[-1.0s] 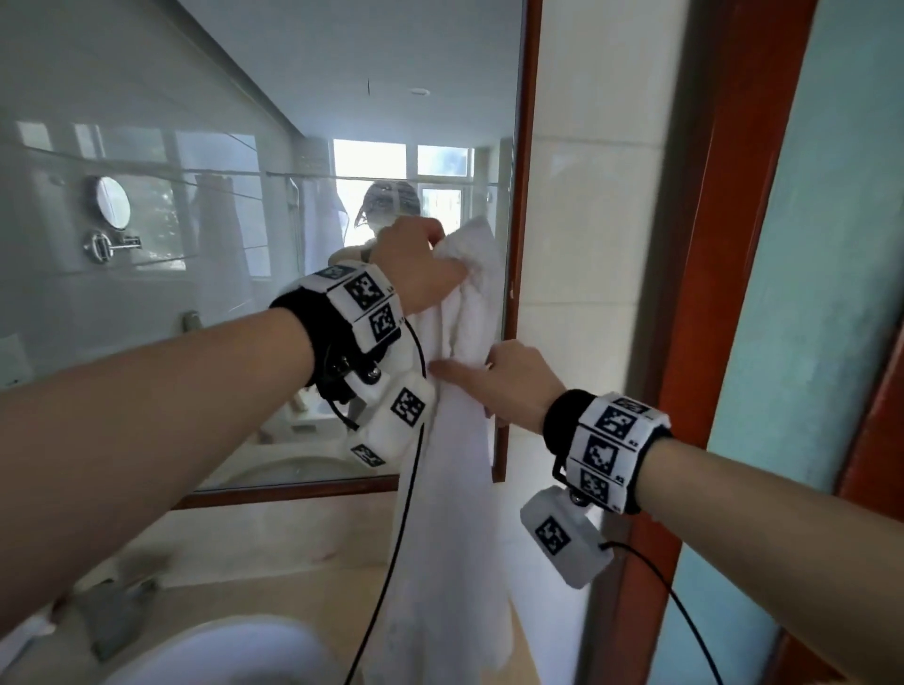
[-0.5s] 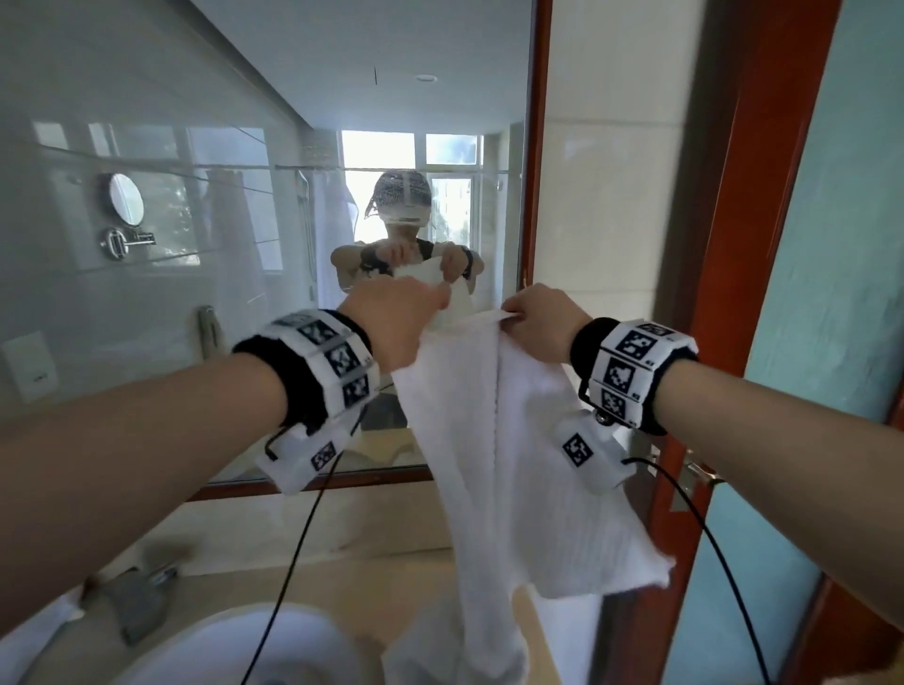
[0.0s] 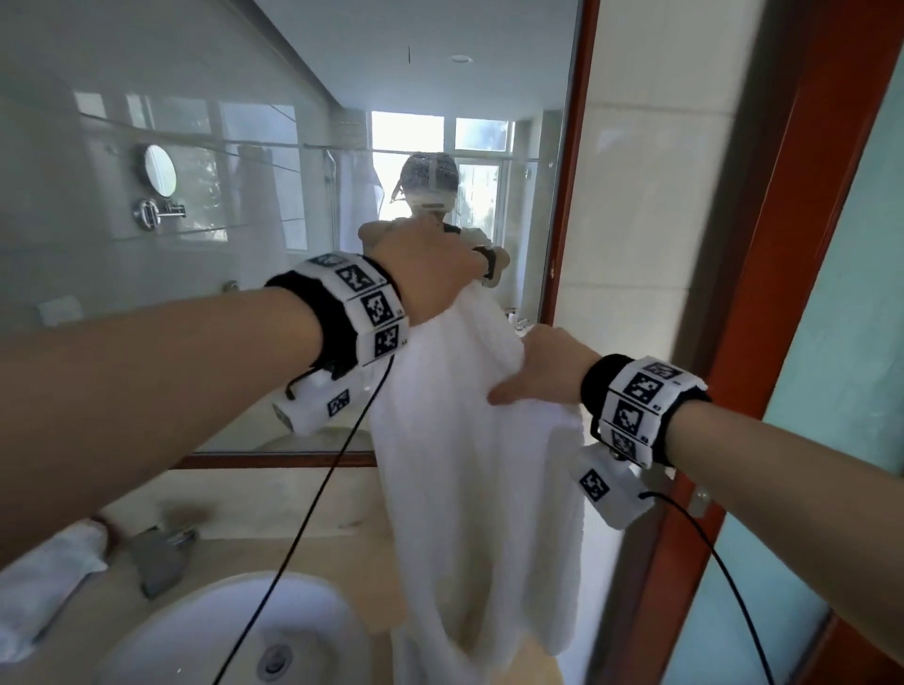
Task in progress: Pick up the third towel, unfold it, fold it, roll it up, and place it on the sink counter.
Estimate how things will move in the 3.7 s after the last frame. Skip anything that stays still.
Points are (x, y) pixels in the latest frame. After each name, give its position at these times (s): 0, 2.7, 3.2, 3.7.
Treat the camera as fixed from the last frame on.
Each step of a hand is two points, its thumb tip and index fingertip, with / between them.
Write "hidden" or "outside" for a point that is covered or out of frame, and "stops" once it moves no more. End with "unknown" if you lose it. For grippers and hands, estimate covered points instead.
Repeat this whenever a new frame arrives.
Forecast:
white towel: (473, 480) (408, 640) hidden hidden
left hand: (440, 269)/(454, 276) outside unknown
right hand: (485, 394)/(512, 385) (643, 644)/(628, 636) unknown

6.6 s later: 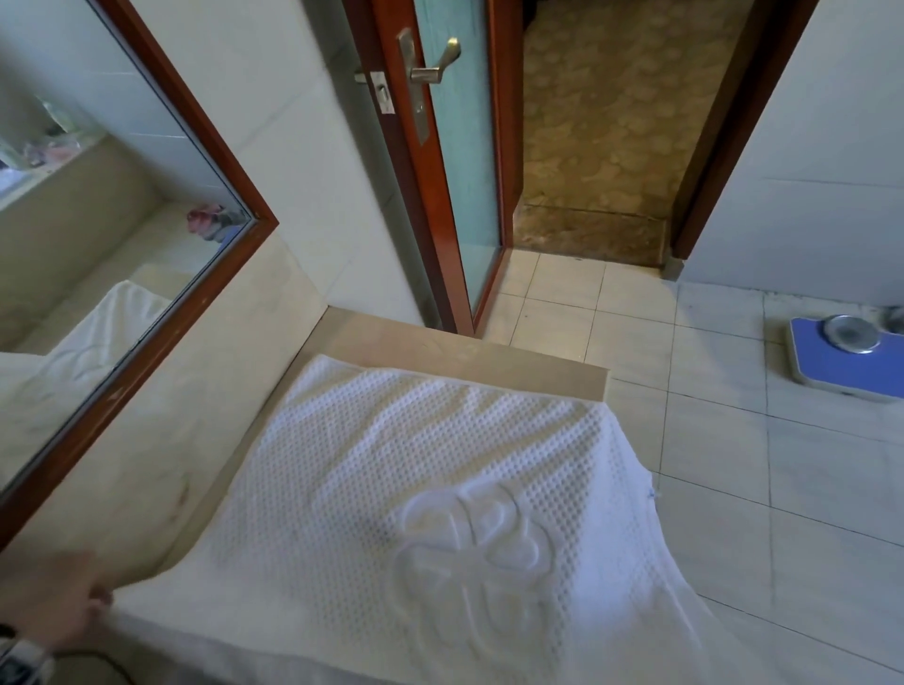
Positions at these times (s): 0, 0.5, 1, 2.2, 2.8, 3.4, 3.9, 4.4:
white towel: hidden hidden (477, 467) (482, 464) (525, 482) (556, 479) (558, 478) (557, 470)

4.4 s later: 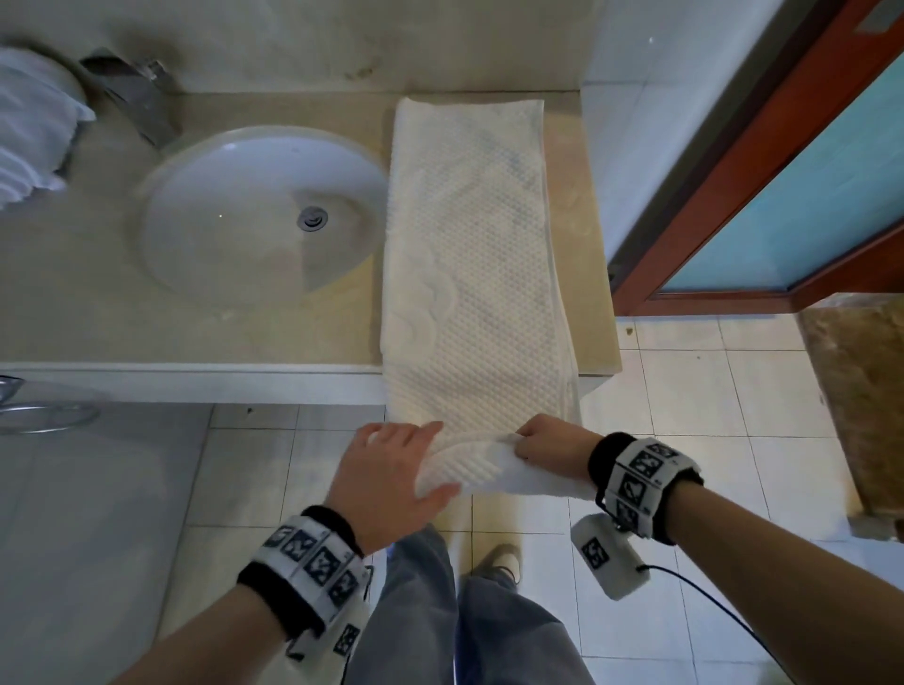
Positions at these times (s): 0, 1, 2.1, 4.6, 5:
white towel: (473, 304) (475, 291) (457, 249) (458, 231) (447, 238)
left hand: (450, 475)/(431, 433) (457, 437)/(457, 443) (462, 418)/(454, 385) (455, 329)/(457, 288) (447, 325)/(455, 278)
right hand: (523, 446)/(527, 462) (504, 466)/(498, 420) (482, 409)/(482, 383) (475, 331)/(476, 311) (474, 319)/(462, 283)

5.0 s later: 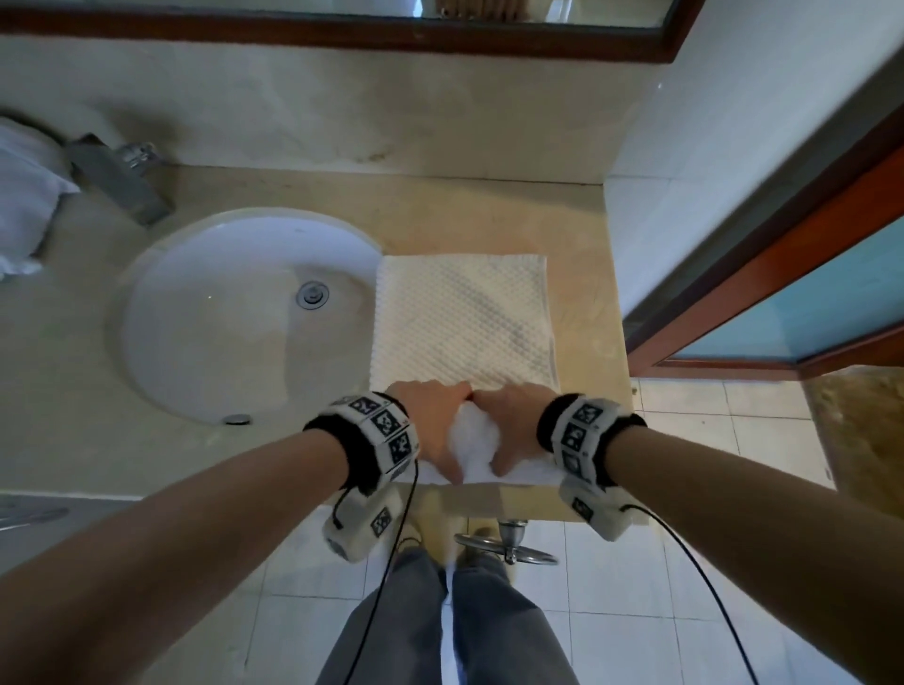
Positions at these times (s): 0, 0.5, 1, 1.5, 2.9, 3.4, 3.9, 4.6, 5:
white towel: (463, 370) (465, 368) (476, 370) (481, 372) (486, 366) (491, 362) (446, 256) outside outside
left hand: (462, 485)/(469, 412) (455, 455)/(459, 414) (446, 412)/(460, 377) (454, 399)/(474, 346) (463, 395)/(489, 309) (450, 382)/(483, 305) (402, 300)/(404, 188) outside outside
right hand: (491, 471)/(476, 416) (482, 457)/(466, 385) (489, 447)/(485, 377) (492, 414)/(499, 387) unknown

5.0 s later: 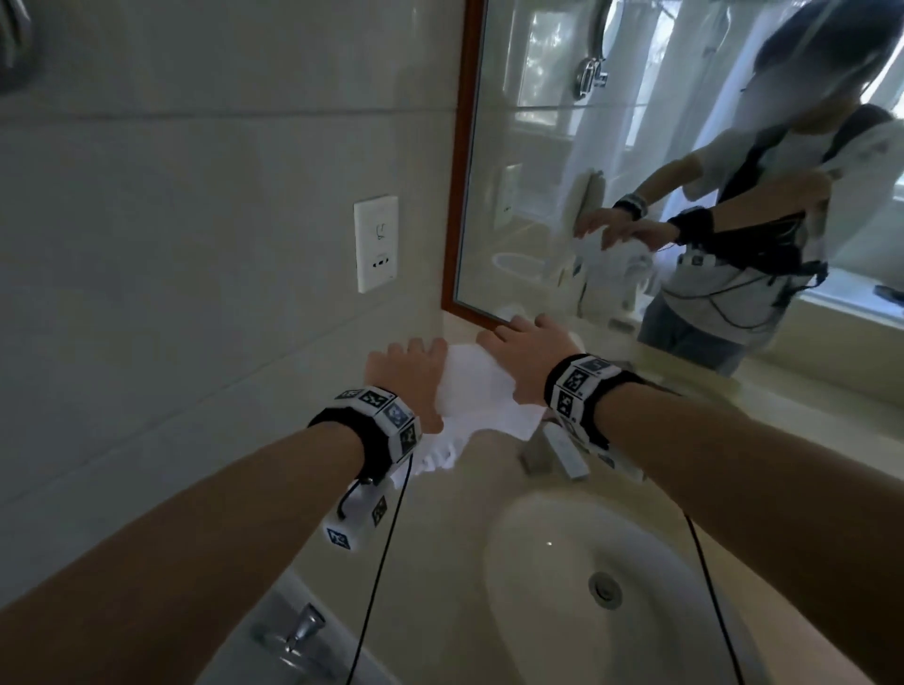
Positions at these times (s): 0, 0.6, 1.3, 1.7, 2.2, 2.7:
white towel: (476, 390) (478, 383) (501, 440) (494, 441) (495, 446) (500, 433)
left hand: (438, 424)/(435, 349) (468, 420)/(452, 365) (510, 463)/(475, 423) (510, 516)/(513, 469) (484, 506)/(493, 481) (501, 485)/(503, 456)
right hand: (518, 393)/(485, 335) (503, 377)/(486, 359) (500, 424)/(487, 416) (505, 432)/(483, 412) (489, 420)/(491, 419) (514, 421)/(494, 396)

